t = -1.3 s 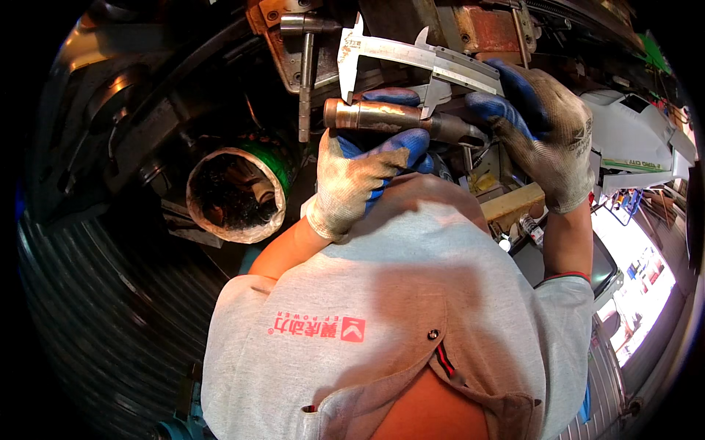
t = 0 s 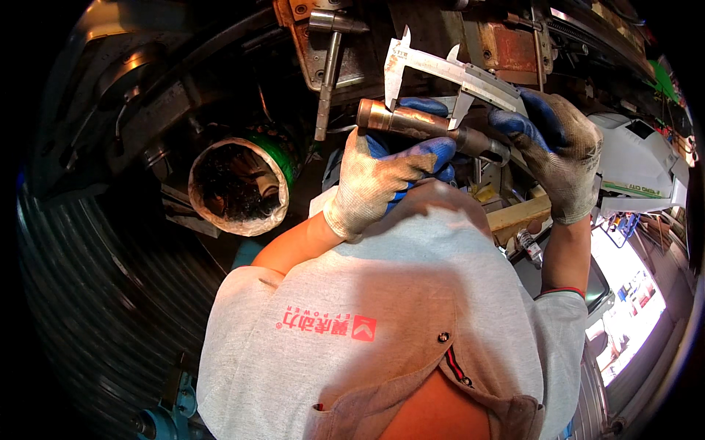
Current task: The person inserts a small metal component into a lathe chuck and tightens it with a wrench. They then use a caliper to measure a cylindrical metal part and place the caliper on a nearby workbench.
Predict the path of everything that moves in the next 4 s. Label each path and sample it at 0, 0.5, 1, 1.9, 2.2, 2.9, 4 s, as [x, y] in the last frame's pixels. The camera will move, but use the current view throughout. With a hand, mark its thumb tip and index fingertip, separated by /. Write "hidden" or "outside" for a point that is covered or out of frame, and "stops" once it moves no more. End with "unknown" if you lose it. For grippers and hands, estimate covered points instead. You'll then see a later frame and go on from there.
silver vernier caliper: [468, 80] [464, 81] [518, 120] [498, 228] [493, 229] [500, 221] [506, 256]
cylindrical metal shaft: [432, 129] [428, 130] [429, 133] [494, 224] [491, 228] [483, 246] [480, 244]
left hand: [440, 147]/[440, 127] [432, 163]/[430, 133] [424, 135]/[423, 116] [498, 228]/[497, 212] [495, 230]/[494, 222] [484, 247]/[483, 244] [484, 246]/[483, 239]
right hand: [506, 125]/[521, 95] [499, 130]/[515, 95] [521, 166]/[536, 156] [485, 229]/[494, 231] [488, 229]/[486, 228] [493, 222]/[495, 222] [474, 301]/[470, 304]

